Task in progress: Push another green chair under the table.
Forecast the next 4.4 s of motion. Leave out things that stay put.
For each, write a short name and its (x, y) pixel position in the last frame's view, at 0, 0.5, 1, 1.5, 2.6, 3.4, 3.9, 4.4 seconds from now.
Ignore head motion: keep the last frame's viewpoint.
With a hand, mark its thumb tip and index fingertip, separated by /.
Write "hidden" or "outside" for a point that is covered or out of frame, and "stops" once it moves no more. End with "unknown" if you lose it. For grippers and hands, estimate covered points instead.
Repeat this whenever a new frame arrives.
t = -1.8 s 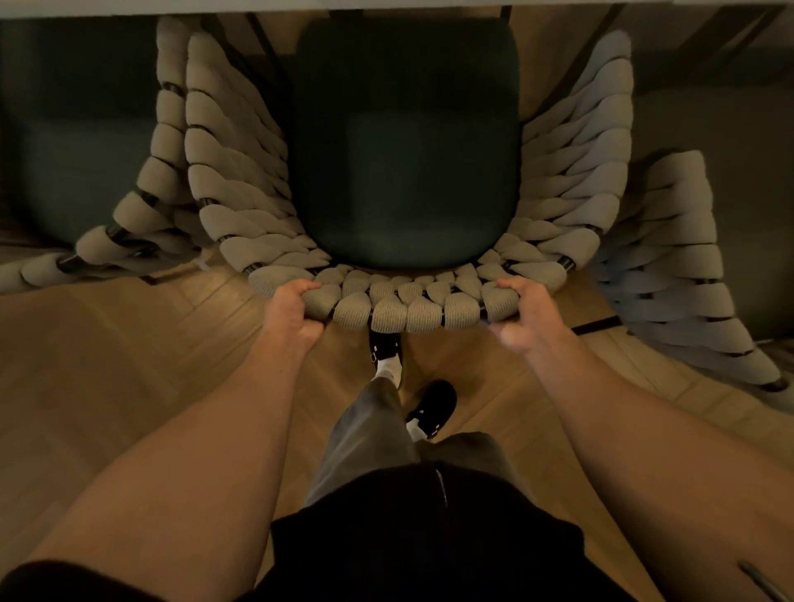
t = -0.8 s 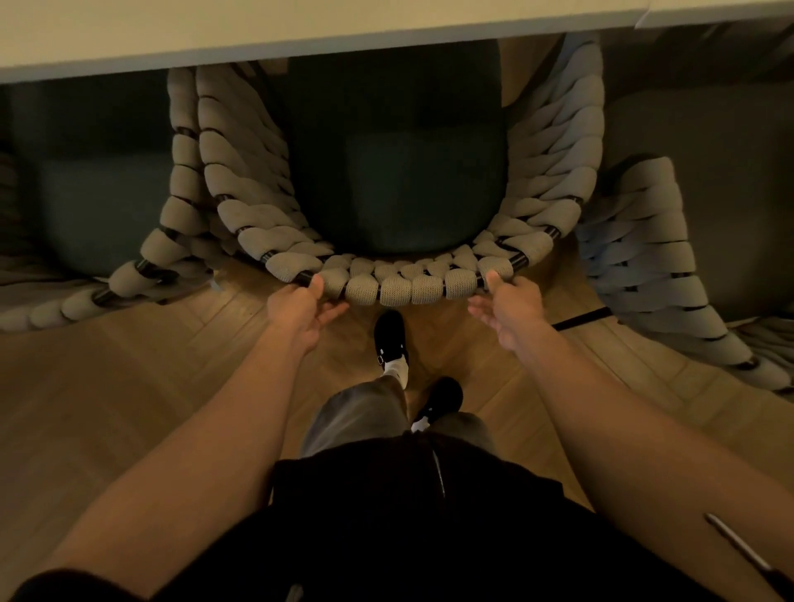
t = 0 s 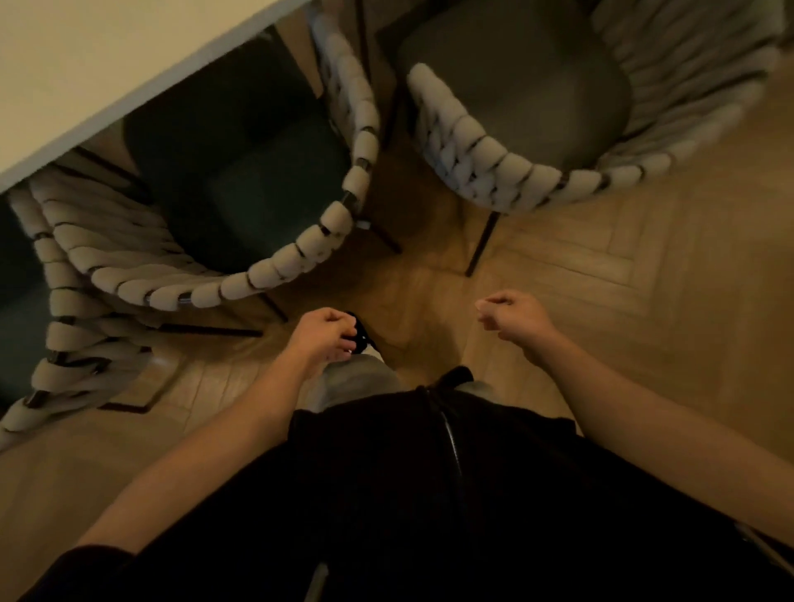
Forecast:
gray chair with woven backrest: (540, 87) (540, 87) (540, 87) (540, 87) (529, 96) (513, 73) (486, 48) (477, 35)
left hand: (351, 320)/(354, 323) (483, 294)/(480, 299) (571, 217)/(564, 227) (606, 176)/(582, 216) (597, 176)/(575, 191) (578, 148)/(561, 149) (543, 105)/(525, 112) (531, 84)/(519, 88)
right hand: (477, 301)/(477, 306) (610, 343)/(604, 351) (679, 251)/(671, 261) (714, 176)/(706, 192) (711, 92)/(690, 113) (690, 69)/(677, 76) (650, 29)/(644, 38) (636, 12)/(629, 26)

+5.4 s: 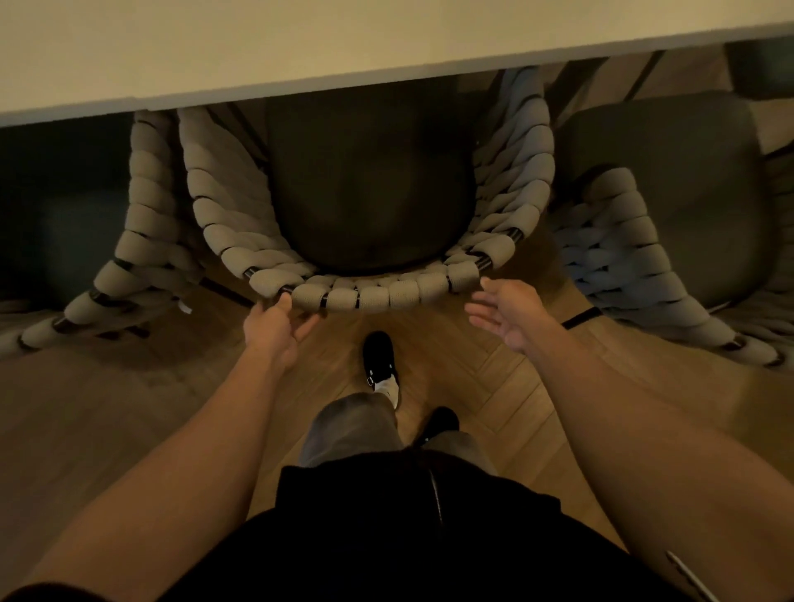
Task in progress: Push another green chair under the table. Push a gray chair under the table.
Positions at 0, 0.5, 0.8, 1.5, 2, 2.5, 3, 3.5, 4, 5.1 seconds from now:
gray chair with woven backrest: (682, 205) (682, 205) (682, 205) (682, 205) (682, 205) (682, 205) (677, 215) (672, 214) (655, 197) (648, 151)
left hand: (289, 300)/(273, 294) (423, 394)/(425, 400) (514, 452)/(519, 462) (689, 397)/(680, 403) (767, 359)/(707, 362) (779, 346)/(727, 362) (768, 337)/(742, 345) (762, 346)/(723, 346) (742, 317)/(702, 319) (754, 245)/(750, 255)
right hand: (480, 286)/(482, 283) (571, 440)/(568, 446) (642, 538)/(637, 539) outside outside outside outside outside outside outside

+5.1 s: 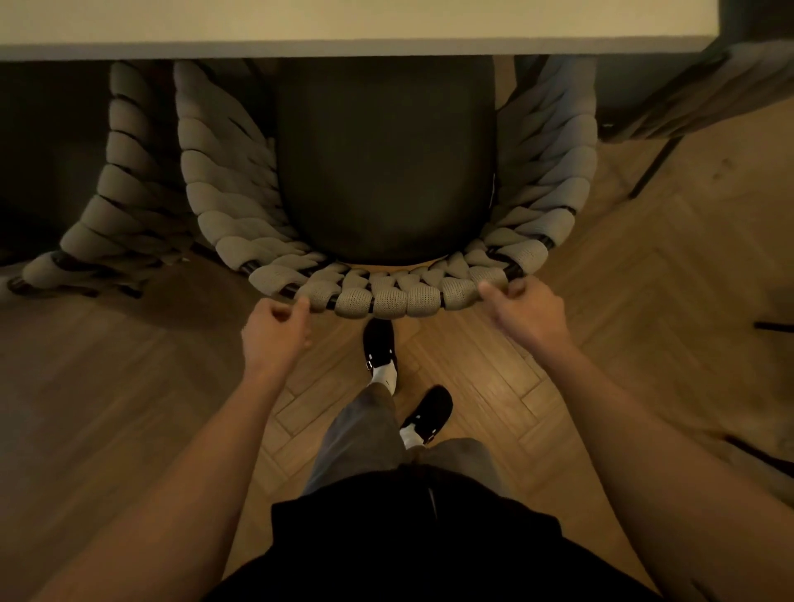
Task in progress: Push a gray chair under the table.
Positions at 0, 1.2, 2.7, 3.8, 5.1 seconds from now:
gray chair with woven backrest: (387, 168) outside stops
left hand: (305, 299)/(302, 309) (364, 293)/(355, 298) (778, 198)/(766, 201) outside outside
right hand: (481, 281)/(496, 296) (499, 327)/(496, 333) outside outside outside

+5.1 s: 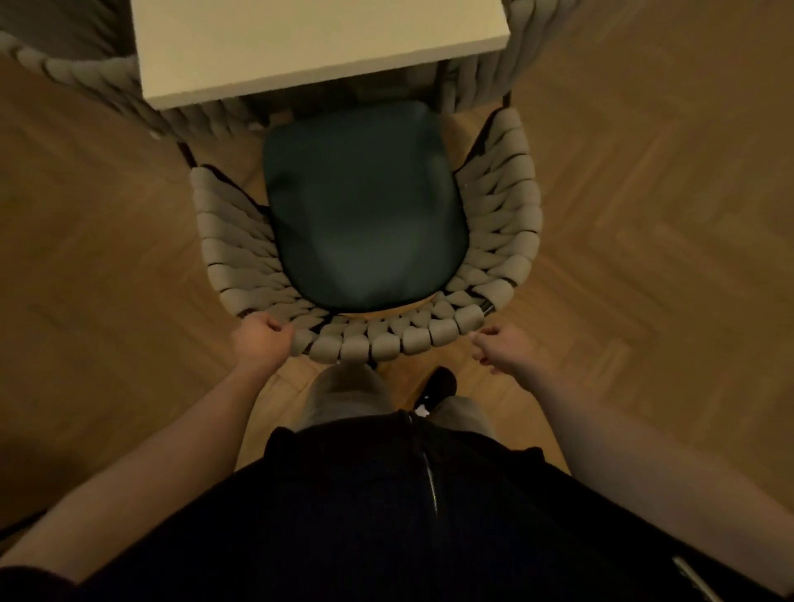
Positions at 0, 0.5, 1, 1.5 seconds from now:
green chair with woven backrest: (368, 217) (370, 216) (364, 198) (364, 197)
left hand: (288, 326)/(284, 335) (285, 330)/(270, 327) (275, 305)/(262, 305) (298, 312)/(286, 314)
right hand: (470, 330)/(473, 344) (484, 286)/(486, 290) (479, 261)/(480, 266) (475, 271)/(486, 269)

